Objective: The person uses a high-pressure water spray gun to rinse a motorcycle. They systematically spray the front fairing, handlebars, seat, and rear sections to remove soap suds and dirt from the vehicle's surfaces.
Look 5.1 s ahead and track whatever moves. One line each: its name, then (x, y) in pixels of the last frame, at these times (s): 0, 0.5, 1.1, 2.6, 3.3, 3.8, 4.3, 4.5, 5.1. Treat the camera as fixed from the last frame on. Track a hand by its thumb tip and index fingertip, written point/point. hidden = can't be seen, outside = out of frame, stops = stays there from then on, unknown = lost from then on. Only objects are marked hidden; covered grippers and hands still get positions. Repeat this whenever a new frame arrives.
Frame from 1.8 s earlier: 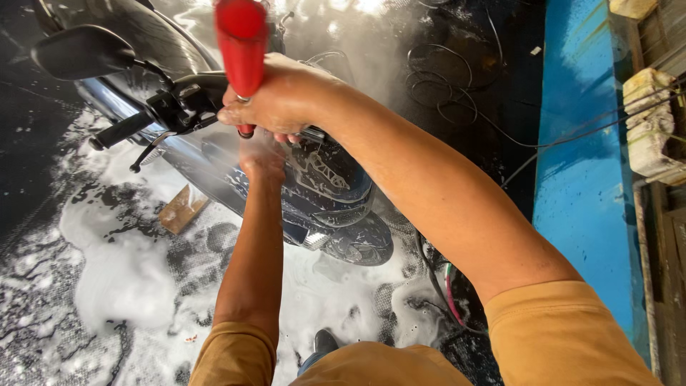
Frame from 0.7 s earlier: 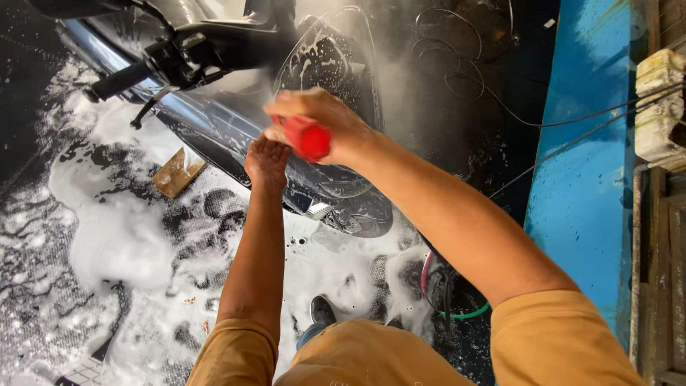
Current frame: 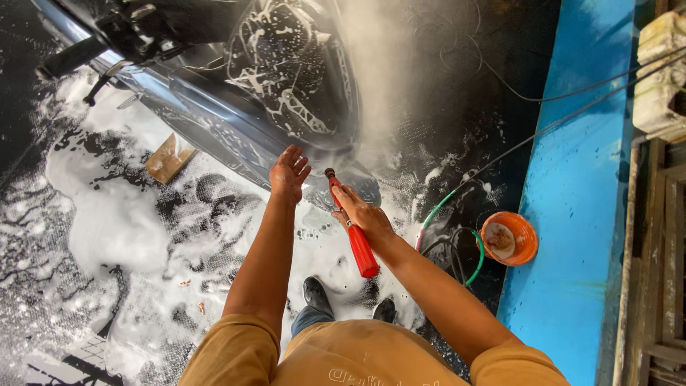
red high-pressure spray gun: (352, 225) (359, 202) (298, 207) (316, 176) (309, 160) (311, 194) (266, 170) (200, 182) outside
left hand: (287, 142)/(294, 137) (276, 131)/(283, 126) (252, 98)/(262, 95) (273, 151)/(286, 114) (274, 135)/(277, 108) (232, 99)/(247, 97) (280, 192)/(298, 169) (222, 182)/(202, 186) outside
right hand: (334, 214)/(336, 186) (338, 192)/(343, 165) (277, 193)/(283, 153) (279, 194)/(262, 163) (271, 158)/(266, 123) (279, 185)/(277, 148) (267, 152)/(254, 148) (188, 157)/(187, 151) (229, 146)/(228, 146)

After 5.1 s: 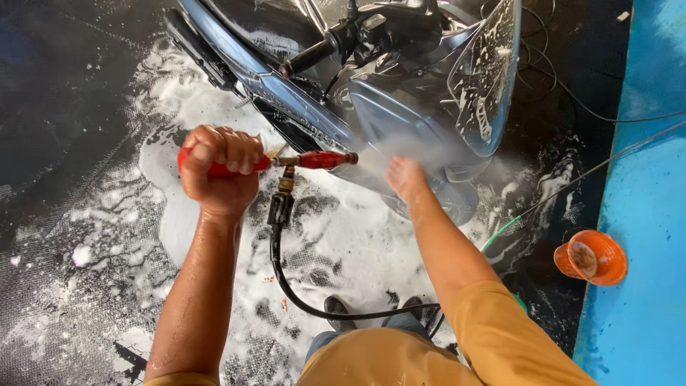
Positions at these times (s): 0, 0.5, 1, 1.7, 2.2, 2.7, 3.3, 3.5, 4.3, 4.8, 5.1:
red high-pressure spray gun: (273, 161) (261, 186) (308, 128) (331, 88) (341, 87) (336, 83) (331, 87) (331, 97) (351, 116) (368, 110) (372, 118)
left hand: (205, 146)/(214, 161) (160, 170)/(186, 183) (260, 133)/(272, 132) (273, 73)/(287, 74) (298, 75)/(322, 70) (345, 83)/(348, 67) (344, 91)/(353, 84) (341, 101)/(349, 96) (363, 121)/(370, 112) (377, 116)/(385, 107) (385, 125)/(393, 116)
right hand: (396, 148)/(387, 148) (398, 163)/(400, 168) (419, 129)/(412, 129) (399, 101)/(393, 101) (399, 83)/(393, 83) (392, 69)/(387, 70) (412, 104)/(410, 104) (414, 117)/(411, 117) (437, 132)/(440, 127) (435, 143)/(435, 140) (443, 150)/(443, 145)

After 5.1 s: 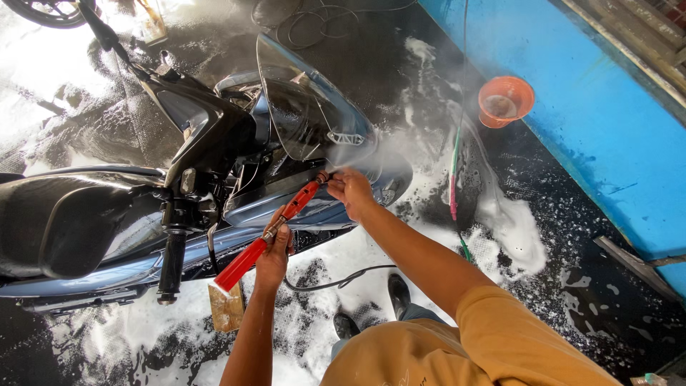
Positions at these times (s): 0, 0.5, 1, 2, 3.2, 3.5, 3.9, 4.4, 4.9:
red high-pressure spray gun: (272, 231) (251, 230) (246, 204) (235, 171) (220, 226) (229, 226) (283, 191) (292, 190) (307, 173)
left hand: (287, 227)/(285, 208) (263, 226)/(258, 206) (261, 192)/(261, 179) (239, 166)/(253, 178) (232, 214)/(226, 209) (245, 208)/(231, 193) (297, 181)/(274, 153) (300, 180)/(278, 153) (314, 165)/(292, 133)
right hand: (344, 175)/(339, 169) (348, 165)/(352, 154) (326, 136)/(331, 115) (282, 69)/(291, 58) (313, 101)/(317, 84) (302, 73)/(301, 64) (295, 59)/(288, 57) (299, 69)/(274, 62) (277, 57)/(259, 45)

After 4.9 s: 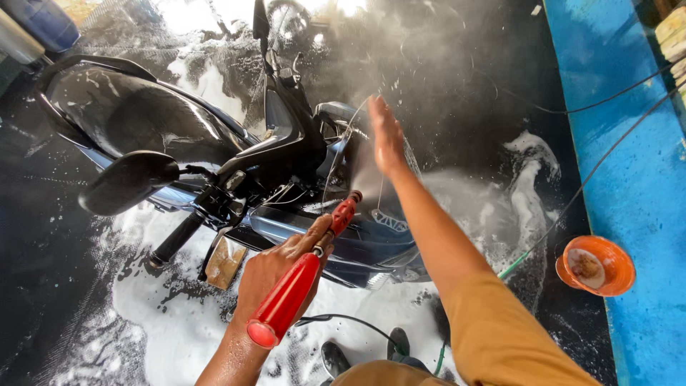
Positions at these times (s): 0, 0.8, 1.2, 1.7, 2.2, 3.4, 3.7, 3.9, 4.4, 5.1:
red high-pressure spray gun: (316, 253) (361, 225) (338, 288) (305, 285) (268, 279) (333, 267) (350, 261) (360, 257) (351, 211) (372, 255)
left hand: (326, 250)/(329, 209) (358, 226)/(365, 184) (320, 293)/(347, 249) (315, 280)/(322, 248) (287, 273)/(288, 239) (341, 267)/(342, 235) (358, 264)/(360, 232) (365, 261)/(369, 229) (362, 211)/(360, 179) (371, 273)/(376, 232)
right hand: (378, 117)/(372, 97) (405, 132)/(391, 118) (418, 205)/(430, 197) (411, 205)/(422, 192) (393, 187)/(383, 164) (397, 193)/(400, 173) (399, 213)/(407, 185) (427, 196)/(426, 184) (368, 109)/(369, 89) (420, 207)/(426, 202)

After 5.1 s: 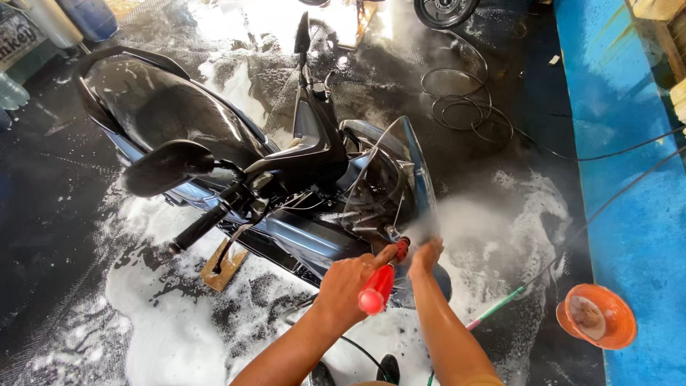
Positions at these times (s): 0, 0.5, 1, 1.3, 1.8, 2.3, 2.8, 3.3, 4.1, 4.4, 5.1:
red high-pressure spray gun: (386, 270) (274, 239) (247, 300) (299, 320) (291, 295) (308, 266) (366, 210) (345, 229) (339, 229) (323, 225) (341, 265)
left hand: (382, 288)/(393, 249) (285, 237)/(286, 213) (262, 298)/(263, 271) (308, 320)/(316, 293) (291, 294)/(300, 258) (308, 292)/(288, 240) (233, 190)/(220, 176) (224, 180)/(226, 188) (212, 173)/(220, 164) (97, 167)/(142, 137) (227, 213)/(225, 203)
right hand: (430, 232)/(436, 228) (382, 158)/(400, 139) (324, 263)/(330, 236) (379, 293)/(399, 273) (320, 291)/(337, 257) (291, 267)/(313, 234) (343, 202)/(338, 190) (320, 220)/(314, 204) (321, 221)/(307, 204) (304, 215)/(287, 199) (320, 255)/(314, 236)

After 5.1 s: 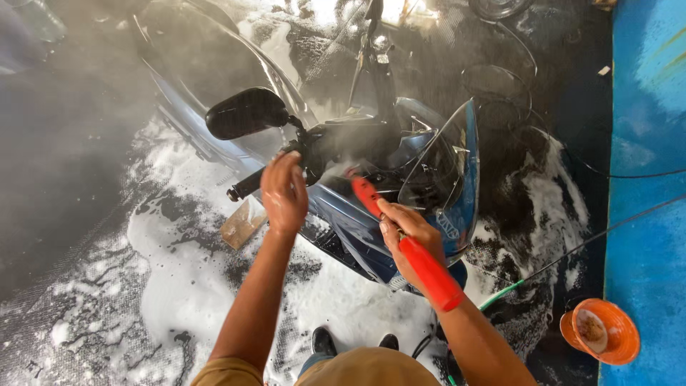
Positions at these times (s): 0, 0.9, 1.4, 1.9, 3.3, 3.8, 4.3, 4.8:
red high-pressure spray gun: (401, 236) (410, 232) (414, 198) (412, 233) (420, 205) (436, 197) (402, 299) (450, 335)
left hand: (296, 169)/(293, 159) (310, 166)/(330, 152) (310, 171)/(317, 164) (286, 156)/(297, 143) (314, 173)/(327, 161) (383, 197)/(377, 170) (370, 198)/(366, 180) (394, 239)/(389, 208)
right hand: (382, 223)/(376, 205) (393, 221)/(395, 207) (400, 188)/(391, 182) (402, 221)/(393, 210) (403, 191)/(405, 178) (422, 177)/(422, 166) (389, 289)/(398, 262) (436, 326)/(445, 304)

